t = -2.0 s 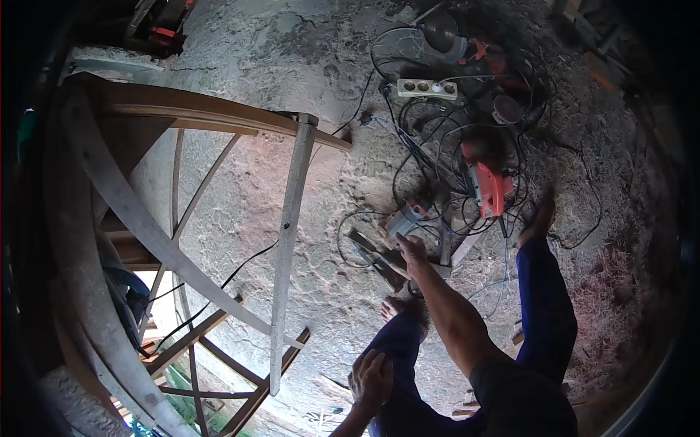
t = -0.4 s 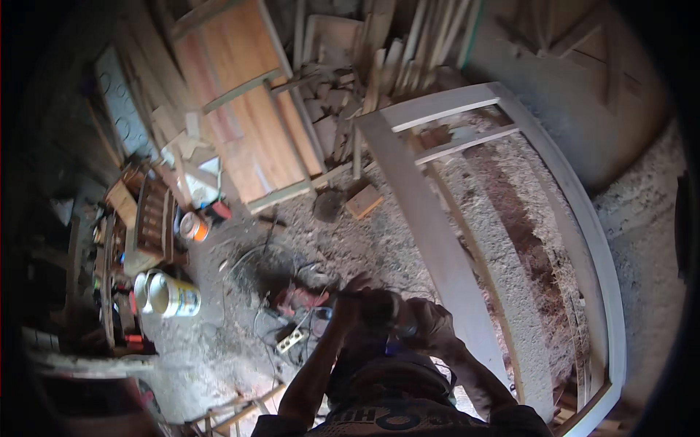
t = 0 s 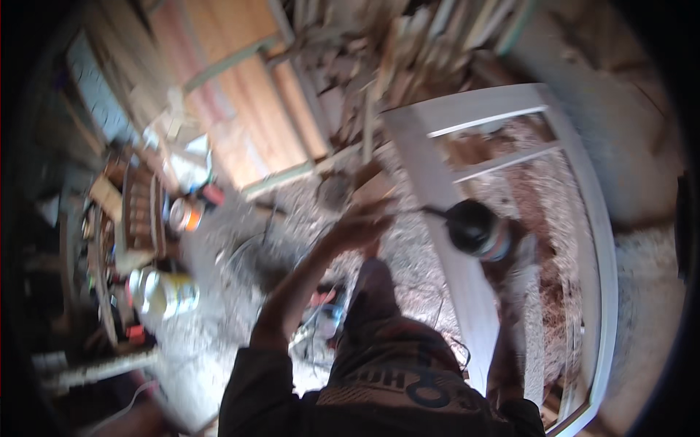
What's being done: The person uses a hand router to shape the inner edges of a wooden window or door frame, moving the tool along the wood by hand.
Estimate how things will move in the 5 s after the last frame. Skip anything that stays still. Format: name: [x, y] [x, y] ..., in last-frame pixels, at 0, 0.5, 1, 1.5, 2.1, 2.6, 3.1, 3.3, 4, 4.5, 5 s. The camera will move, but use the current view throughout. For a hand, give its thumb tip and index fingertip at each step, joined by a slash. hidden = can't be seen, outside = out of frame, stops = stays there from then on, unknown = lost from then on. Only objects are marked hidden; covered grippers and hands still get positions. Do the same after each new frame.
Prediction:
corded hand router: [477, 229] [474, 142] [505, 114] [361, 177] [295, 212] [375, 128] [533, 136] [566, 119] [571, 134] [557, 137] [552, 129]
left hand: [392, 220]/[392, 196] [299, 18]/outside [295, 80]/[297, 54] [191, 241]/[185, 236] [27, 280]/[30, 269] [223, 132]/[218, 132] [502, 46]/[521, 39] [565, 51]/[580, 50] [551, 92]/[559, 89] [532, 124]/[552, 118] [533, 116]/[547, 112]
right hand: [478, 252]/[502, 223] [422, 151]/[430, 136] [467, 124]/[482, 97] [361, 174]/[356, 149] [296, 199]/[276, 171] [386, 114]/[402, 75] [508, 106]/[548, 101] [540, 100]/[569, 99] [557, 108]/[575, 114] [547, 107]/[562, 113] [541, 101]/[558, 108]

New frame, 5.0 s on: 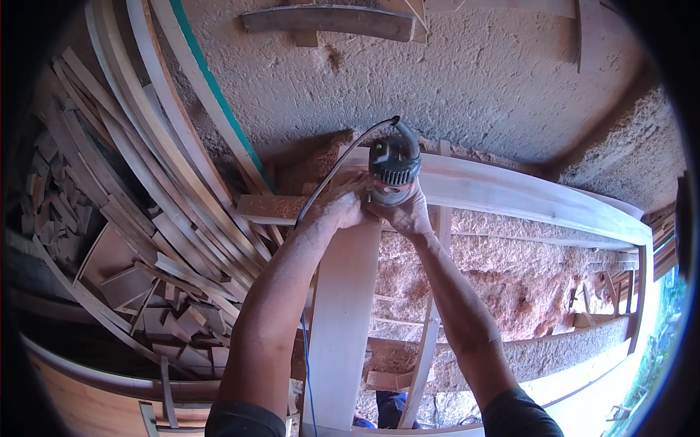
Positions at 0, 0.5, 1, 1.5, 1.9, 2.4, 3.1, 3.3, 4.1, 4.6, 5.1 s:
corded hand router: [394, 168] [386, 208] [371, 285] [348, 369] [366, 316] [382, 212] [394, 171] [390, 201] [355, 362] [367, 306] [387, 234]
left hand: [376, 225]/[377, 181] [351, 224]/[361, 212] [337, 276]/[343, 265] [341, 365]/[341, 349] [355, 311]/[367, 301] [370, 235]/[376, 223] [379, 223]/[376, 191] [381, 233]/[384, 217] [345, 368]/[345, 333] [346, 321]/[354, 290] [375, 254]/[382, 241]
right hand: [367, 205]/[388, 170] [363, 243]/[384, 203] [363, 320]/[377, 276] [335, 383]/[354, 352] [348, 348]/[370, 302] [369, 249]/[380, 210] [372, 212]/[387, 177] [367, 241]/[386, 202] [345, 377]/[358, 346] [346, 336]/[364, 294] [365, 268]/[387, 231]

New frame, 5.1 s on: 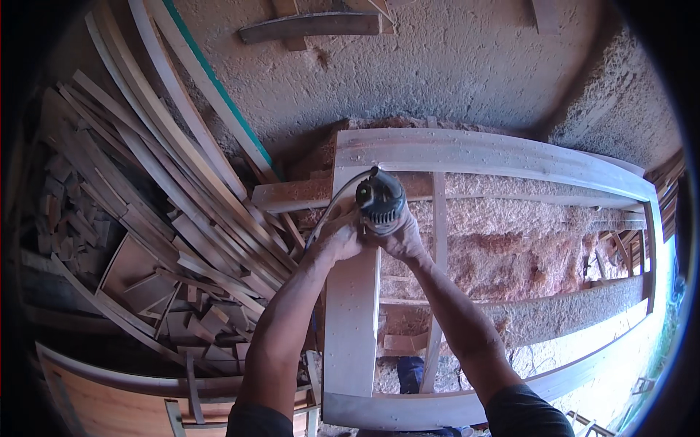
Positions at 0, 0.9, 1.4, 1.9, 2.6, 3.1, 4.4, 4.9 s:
corded hand router: [381, 202] [376, 143] [374, 131] [371, 130] [393, 129] [381, 181] [365, 384] [376, 329]
left hand: [372, 224]/[378, 212] [370, 213]/[336, 180] [367, 210]/[332, 180] [367, 211]/[333, 181] [362, 212]/[337, 177] [368, 227]/[359, 192] [353, 389]/[359, 360] [347, 323]/[360, 311]
right hand: [363, 233]/[378, 197] [360, 177]/[380, 146] [358, 163]/[377, 139] [356, 160]/[385, 135] [372, 159]/[393, 140] [359, 219]/[377, 187] [353, 398]/[363, 374] [356, 351]/[370, 315]

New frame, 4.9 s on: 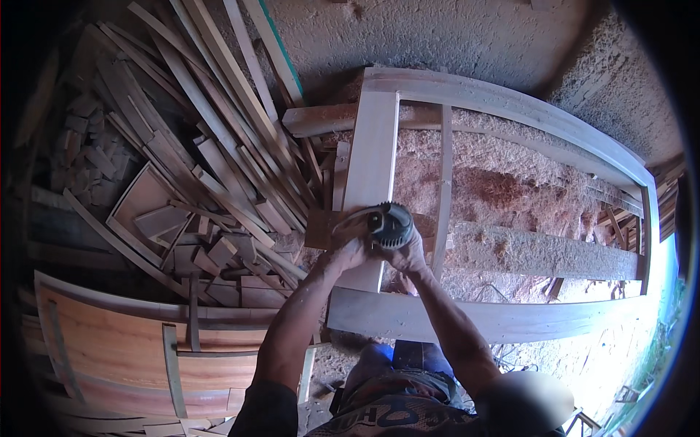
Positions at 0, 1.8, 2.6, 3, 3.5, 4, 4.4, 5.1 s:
corded hand router: [389, 227] [384, 255] [388, 161] [393, 225] [385, 273] [369, 276] [368, 279] [442, 305]
left hand: [363, 218]/[375, 211] [373, 313]/[346, 262] [335, 226]/[321, 218] [307, 329]/[306, 333] [386, 367]/[405, 374] [402, 319]/[385, 315] [398, 294]/[360, 282] [460, 304]/[437, 306]
right hand: [369, 247]/[384, 212] [366, 271]/[377, 238] [372, 192]/[385, 163] [375, 244]/[382, 217] [365, 301]/[360, 269] [366, 308]/[355, 274] [381, 309]/[346, 277] [463, 320]/[434, 298]

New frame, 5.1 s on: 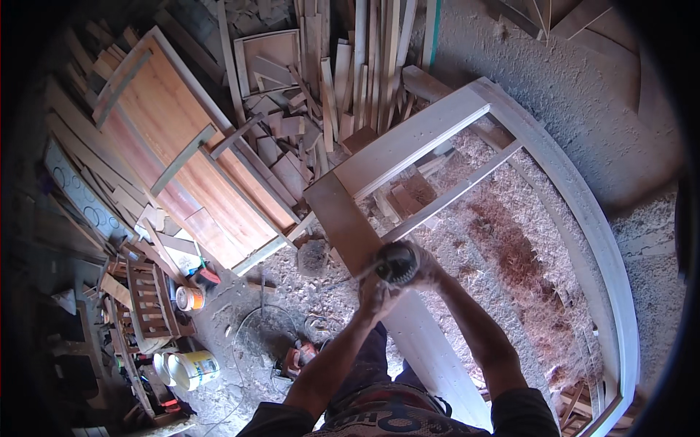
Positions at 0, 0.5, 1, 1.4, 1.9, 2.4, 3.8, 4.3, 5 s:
corded hand router: [396, 264] [434, 313] [391, 243] [367, 202] [355, 190] [411, 279] [395, 243] [369, 198] [366, 190]
left hand: [409, 287]/[393, 264] [430, 333]/[423, 309] [404, 272]/[384, 240] [382, 238]/[369, 207] [374, 228]/[363, 201] [415, 293]/[406, 273] [404, 266]/[388, 236] [372, 228]/[359, 202] [370, 224]/[369, 201]
right hand: [396, 289]/[396, 249] [422, 333]/[424, 298] [387, 266]/[384, 232] [363, 228]/[365, 198] [354, 221]/[359, 188] [404, 302]/[406, 263] [382, 261]/[385, 228] [355, 224]/[361, 194] [355, 208]/[369, 180]

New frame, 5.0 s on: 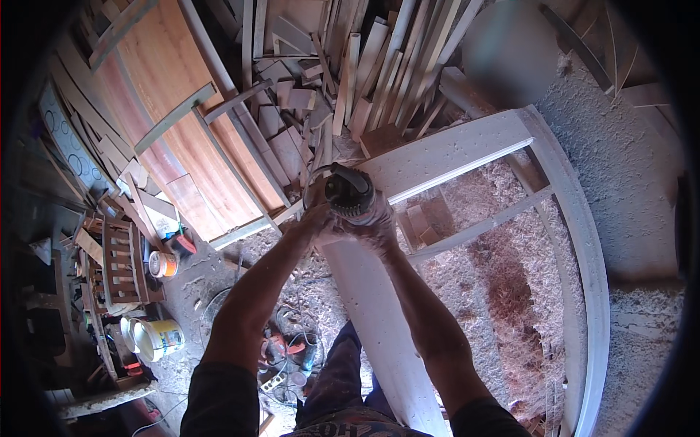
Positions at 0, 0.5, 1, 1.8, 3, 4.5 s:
corded hand router: [352, 196] [384, 177] [362, 193] [409, 314] [458, 426] [430, 364]
left hand: [350, 234]/[352, 206] [368, 209]/[376, 176] [362, 246]/[356, 202] [393, 324]/[399, 297] [444, 428]/[443, 415] [424, 386]/[422, 362]
right hand: [337, 219]/[360, 187] [350, 205]/[382, 179] [347, 235]/[355, 204] [391, 343]/[396, 303] outside/[449, 431] [419, 402]/[425, 369]

